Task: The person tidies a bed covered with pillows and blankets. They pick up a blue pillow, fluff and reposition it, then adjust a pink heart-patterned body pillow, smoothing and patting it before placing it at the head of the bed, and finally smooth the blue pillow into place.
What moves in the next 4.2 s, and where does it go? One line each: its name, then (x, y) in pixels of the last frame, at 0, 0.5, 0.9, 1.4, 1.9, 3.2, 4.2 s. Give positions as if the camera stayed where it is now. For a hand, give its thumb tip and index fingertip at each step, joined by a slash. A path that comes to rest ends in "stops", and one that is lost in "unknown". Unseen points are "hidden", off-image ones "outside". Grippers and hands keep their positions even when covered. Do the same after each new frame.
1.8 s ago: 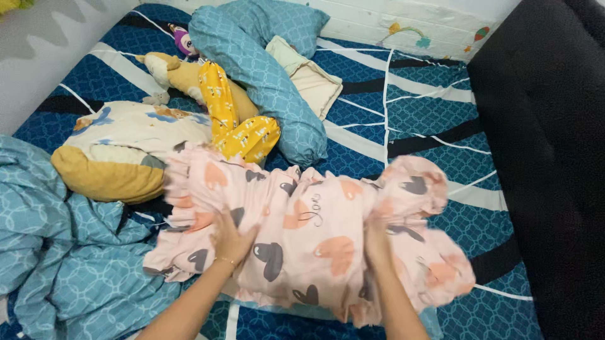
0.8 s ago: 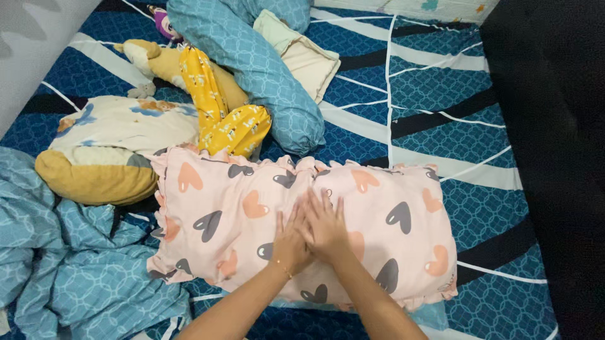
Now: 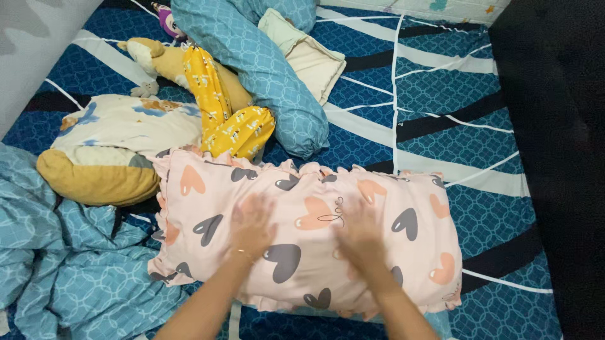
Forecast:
pink heart-patterned body pillow: (307, 234) (307, 234) (308, 237) (326, 198) (314, 225) (330, 222) (306, 219)
left hand: (273, 226)/(270, 202) (284, 225)/(279, 200) (235, 209)/(220, 171) (207, 148)/(199, 135) (199, 244)/(198, 234) (184, 207)/(181, 205) (190, 214)/(190, 206)
right hand: (337, 228)/(343, 206) (321, 225)/(323, 200) (369, 199)/(376, 166) (432, 187)/(457, 161) (403, 305)/(402, 293) (266, 243)/(256, 231) (202, 225)/(201, 219)

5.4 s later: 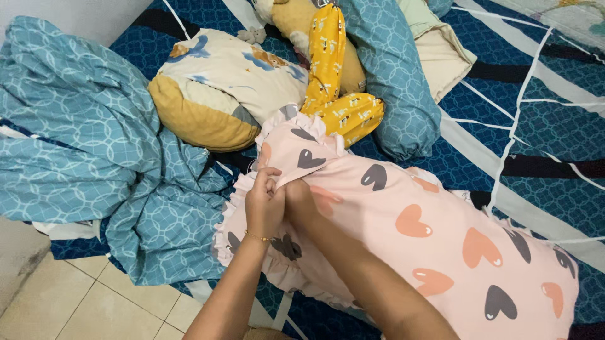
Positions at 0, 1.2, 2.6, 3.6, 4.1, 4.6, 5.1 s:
pink heart-patterned body pillow: (397, 238) (401, 245) (371, 251) (386, 255) (383, 255) (394, 267) (439, 239)
left hand: (280, 187)/(279, 175) (320, 179)/(319, 177) (367, 234)/(371, 203) (386, 259)/(393, 229) (333, 177)/(339, 149) (314, 186)/(322, 168) (347, 157)/(339, 144)
right hand: (277, 193)/(278, 189) (291, 197)/(293, 177) (489, 297)/(521, 296) (419, 285)/(439, 265) (504, 250)/(516, 231) (520, 275)/(513, 248) (579, 317)/(595, 278)

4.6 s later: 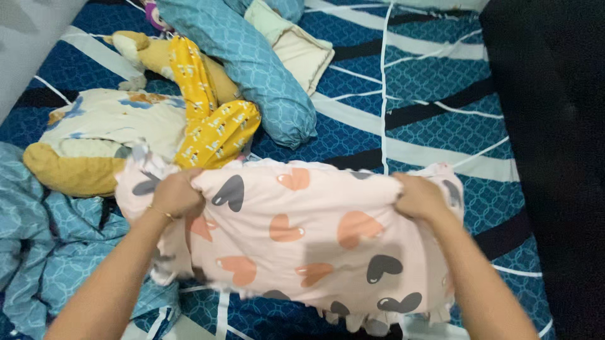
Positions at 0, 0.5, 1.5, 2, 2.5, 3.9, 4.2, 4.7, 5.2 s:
pink heart-patterned body pillow: (298, 236) (311, 194) (309, 211) (308, 221) (289, 222) (326, 223) (324, 218) (320, 222) (314, 216)
left hand: (203, 191)/(208, 173) (212, 153)/(207, 145) (280, 221)/(281, 188) (312, 212)/(310, 184) (365, 223)/(361, 199) (229, 196)/(216, 175) (232, 197)/(225, 177) (210, 189)/(198, 168) (179, 195)/(175, 183)
right hand: (399, 201)/(389, 182) (433, 214)/(431, 178) (335, 167)/(346, 148) (376, 195)/(391, 176) (411, 235)/(426, 225) (314, 191)/(329, 166) (258, 210)/(258, 184) (233, 214)/(230, 188) (350, 162)/(357, 168)

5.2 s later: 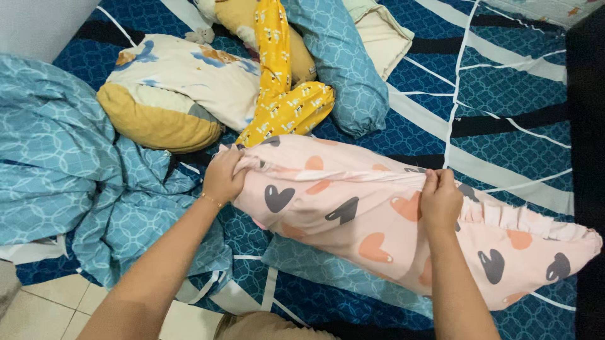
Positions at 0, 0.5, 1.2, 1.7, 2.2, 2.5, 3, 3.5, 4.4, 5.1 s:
pink heart-patterned body pillow: (383, 217) (384, 216) (368, 226) (394, 193) (374, 212) (376, 199) (373, 206) (378, 211) (378, 211) (372, 209)
left hand: (247, 168)/(244, 156) (247, 159)/(244, 154) (259, 186)/(270, 184) (231, 131)/(239, 117) (324, 229)/(343, 206) (307, 155)/(298, 127) (283, 168)/(279, 140) (368, 211)/(378, 189) (345, 239)/(365, 225) (372, 260)/(392, 221)
right hand: (429, 170)/(433, 176) (372, 178)/(379, 177) (502, 240)/(522, 248) (602, 334)/outside (346, 245)/(357, 222) (415, 189)/(438, 178) (412, 211)/(422, 205) (374, 244)/(387, 221) (389, 250)/(397, 233) (400, 193)/(411, 176)

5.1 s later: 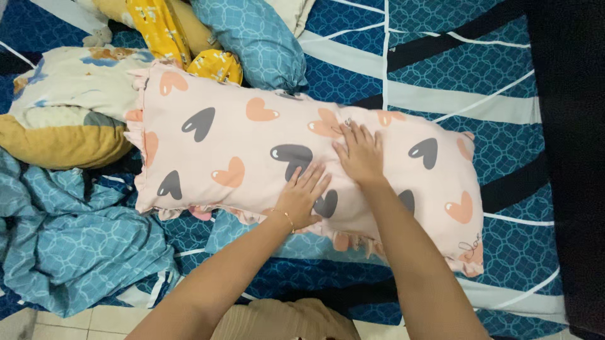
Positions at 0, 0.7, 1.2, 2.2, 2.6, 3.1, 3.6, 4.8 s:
pink heart-patterned body pillow: (307, 168) (307, 170) (312, 172) (308, 176) (300, 172) (291, 179) (301, 179) (300, 183)
left hand: (318, 221)/(328, 175) (307, 223)/(321, 201) (323, 218)/(329, 210) (312, 237)/(315, 234) (354, 241)/(349, 216) (342, 261)/(338, 243) (387, 156)/(380, 141) (382, 170)/(379, 155)
right hand: (335, 144)/(344, 122) (295, 165)/(293, 141) (342, 128)/(344, 126) (333, 132)/(343, 135) (402, 132)/(411, 135) (463, 136)/(479, 133) (493, 158)/(471, 165) (431, 159)/(462, 147)

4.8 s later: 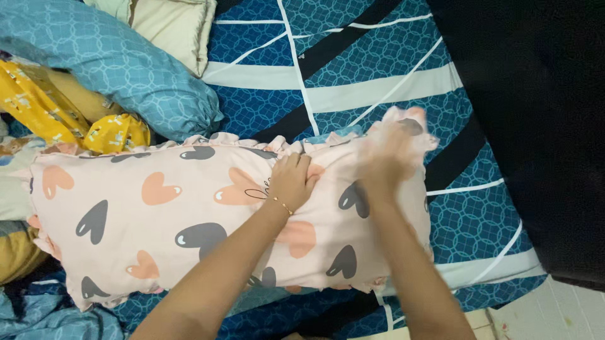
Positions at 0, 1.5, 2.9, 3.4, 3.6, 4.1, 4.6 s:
pink heart-patterned body pillow: (236, 217) (243, 208) (244, 194) (230, 196) (229, 194) (241, 204) (244, 209)
left hand: (317, 177)/(309, 162) (162, 222)/(134, 197) (111, 255)/(123, 244) (107, 260)/(124, 245) (101, 260)/(116, 248) (134, 228)/(108, 207) (196, 227)/(183, 194)
right hand: (361, 151)/(384, 131) (307, 196)/(317, 168) (91, 180)/(109, 150) (75, 159)/(90, 145) (78, 134)/(93, 126) (234, 174)/(239, 149) (238, 214)/(238, 186)

